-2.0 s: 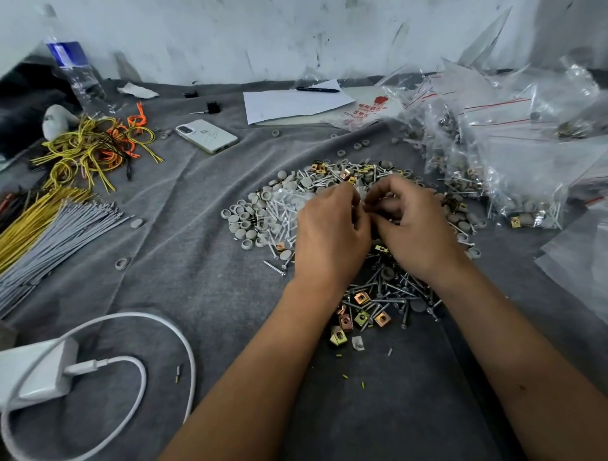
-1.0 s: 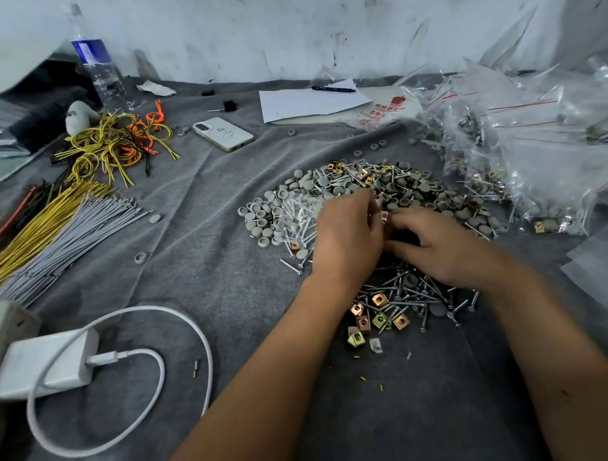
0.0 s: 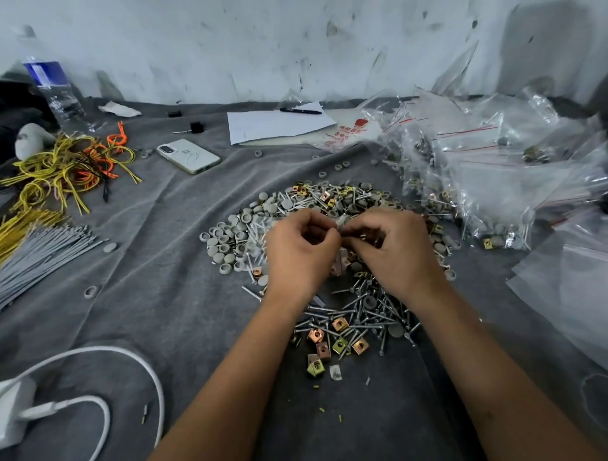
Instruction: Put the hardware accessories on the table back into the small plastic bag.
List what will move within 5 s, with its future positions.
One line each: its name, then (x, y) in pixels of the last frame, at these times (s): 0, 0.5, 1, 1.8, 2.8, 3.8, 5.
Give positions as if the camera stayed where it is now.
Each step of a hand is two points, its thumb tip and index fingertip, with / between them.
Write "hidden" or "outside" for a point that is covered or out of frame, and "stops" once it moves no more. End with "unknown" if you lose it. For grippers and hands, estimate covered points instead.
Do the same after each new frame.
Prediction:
small clear zip bag with red seal line: (339, 249) (326, 241) (321, 244) (322, 235) (331, 241) (332, 244) (318, 228)
left hand: (330, 233)/(336, 231) (317, 223)/(319, 218) (301, 225)/(326, 226) (318, 233)/(312, 220) (319, 232)/(319, 223) (322, 233)/(324, 223) (305, 222)/(305, 212)
right hand: (345, 241)/(340, 228) (365, 217)/(362, 208) (359, 237)/(351, 222) (353, 224)/(350, 215) (352, 228)/(352, 220) (340, 243)/(339, 233) (335, 260)/(339, 249)

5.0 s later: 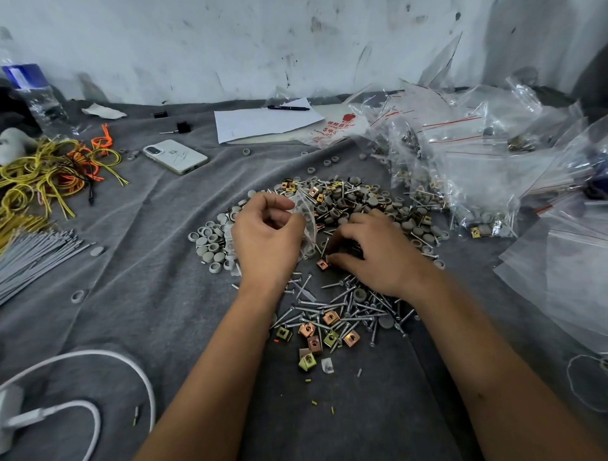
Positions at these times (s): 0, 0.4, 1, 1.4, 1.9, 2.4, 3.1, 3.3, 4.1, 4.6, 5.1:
small clear zip bag with red seal line: (306, 223) (306, 225) (325, 246) (317, 239) (303, 220) (312, 234) (321, 243) (322, 246) (293, 220) (294, 220) (324, 239)
left hand: (293, 218)/(292, 208) (294, 217)/(293, 208) (312, 230)/(314, 219) (305, 220)/(303, 212) (291, 214)/(288, 204) (298, 219)/(298, 210) (312, 229)/(314, 220) (313, 231)/(315, 222) (279, 211)/(279, 200) (281, 211)/(281, 201) (314, 227)/(314, 221)
right hand: (325, 255)/(328, 243) (327, 259)/(325, 250) (327, 234)/(324, 223) (331, 235)/(326, 222) (323, 264)/(322, 250) (326, 233)/(319, 219) (333, 232)/(330, 221) (329, 232)/(324, 220) (314, 263)/(312, 253) (315, 264)/(310, 242) (334, 219)/(331, 217)

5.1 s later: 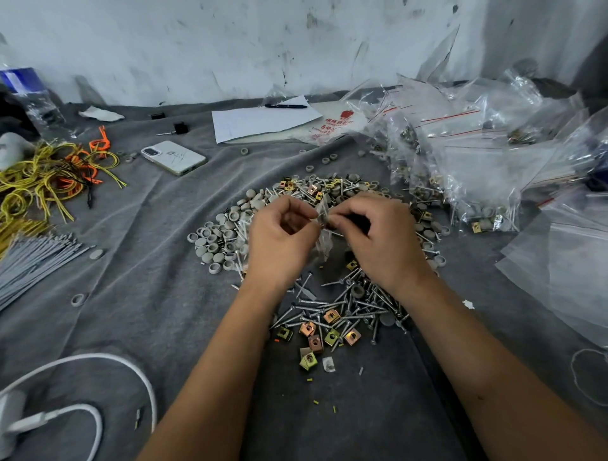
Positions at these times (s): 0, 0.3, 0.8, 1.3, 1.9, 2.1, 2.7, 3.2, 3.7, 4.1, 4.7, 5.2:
small clear zip bag with red seal line: (323, 238) (320, 237) (311, 225) (324, 233) (322, 245) (318, 236) (316, 231) (322, 243) (313, 227) (289, 213) (304, 220) (250, 233)
left hand: (313, 225)/(313, 219) (310, 224)/(311, 217) (300, 215)/(301, 208) (314, 226)/(314, 218) (312, 226)/(314, 218) (305, 217)/(304, 213) (304, 221)/(305, 214) (313, 226)/(316, 216) (303, 219)/(304, 210) (273, 205)/(273, 194) (294, 215)/(293, 205) (318, 227)/(321, 225)
right hand: (332, 217)/(330, 215) (332, 224)/(325, 213) (335, 236)/(346, 231) (338, 223)/(341, 212) (327, 239)/(320, 225) (335, 227)/(323, 216) (338, 227)/(339, 218) (325, 237)/(319, 227) (317, 239)/(320, 232) (323, 238)/(320, 223) (321, 233)/(320, 228) (333, 235)/(318, 222)

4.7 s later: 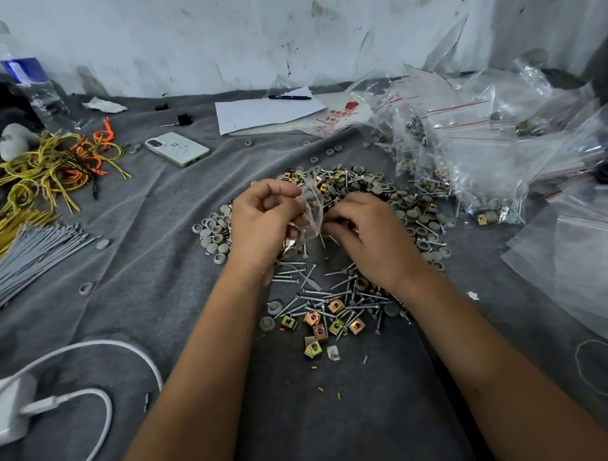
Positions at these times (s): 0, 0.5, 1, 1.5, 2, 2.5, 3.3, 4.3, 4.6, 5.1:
small clear zip bag with red seal line: (309, 211) (255, 224) (265, 229) (257, 226) (276, 207) (292, 206) (324, 224) (326, 223) (330, 227) (313, 203)
left hand: (299, 206)/(298, 196) (323, 218)/(326, 216) (332, 223)/(338, 213) (321, 214)/(324, 212) (258, 194)/(251, 188) (285, 199)/(278, 190) (317, 213)/(315, 202) (320, 216)/(318, 204) (322, 218)/(322, 206) (304, 193)/(297, 185)
right hand: (326, 224)/(324, 219) (337, 226)/(323, 213) (342, 215)/(326, 209) (345, 190)/(321, 210) (336, 231)/(326, 218) (322, 250)/(319, 230) (331, 217)/(327, 209) (339, 214)/(341, 207) (335, 222)/(331, 211) (319, 226)/(319, 218)

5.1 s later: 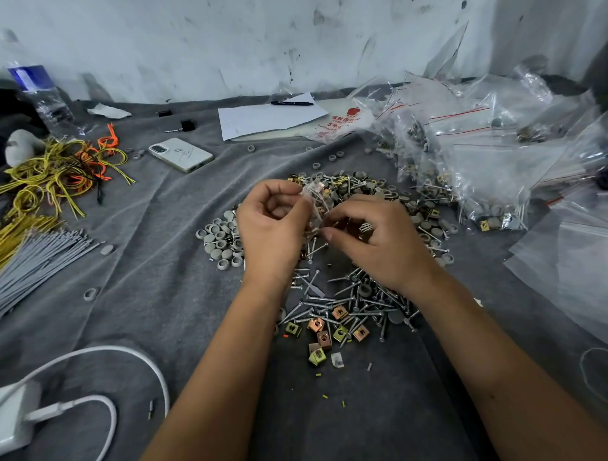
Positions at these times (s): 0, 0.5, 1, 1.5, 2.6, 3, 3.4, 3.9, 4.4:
small clear zip bag with red seal line: (316, 209) (334, 200) (335, 197) (323, 230) (336, 261) stops
left hand: (308, 200)/(301, 191) (299, 182)/(301, 174) (316, 207)/(333, 215) (300, 193)/(316, 202) (338, 215)/(327, 204) (329, 218)/(327, 212) (331, 223)/(327, 219) (331, 222)/(327, 219) (325, 222)/(324, 221)
right hand: (323, 232)/(322, 224) (378, 172)/(371, 165) (354, 197)/(350, 210) (336, 211)/(336, 233) (343, 210)/(339, 212) (337, 218)/(338, 211) (343, 219)/(339, 211) (344, 215)/(342, 216) (347, 212)/(347, 213)

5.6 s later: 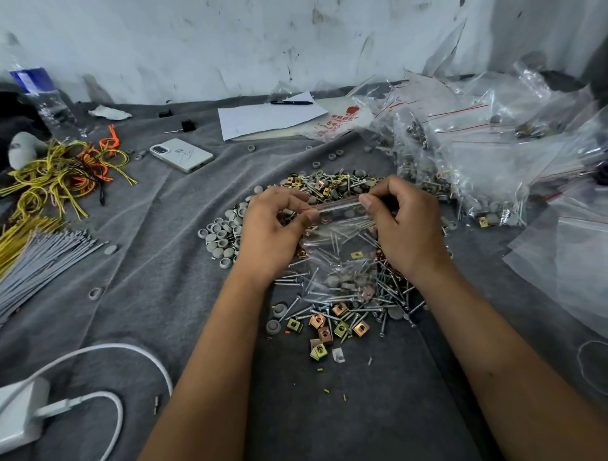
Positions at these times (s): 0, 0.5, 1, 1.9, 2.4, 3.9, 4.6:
left hand: (315, 213)/(314, 213) (325, 218)/(318, 220) (323, 214)/(320, 212) (305, 206)/(303, 212) (322, 209)/(325, 203) (331, 222)/(328, 219) (331, 219)/(327, 221)
right hand: (363, 195)/(367, 202) (341, 221)/(343, 210) (352, 210)/(355, 204) (363, 196)/(360, 196) (357, 197)/(356, 193) (338, 224)/(339, 215) (339, 227)/(337, 218)

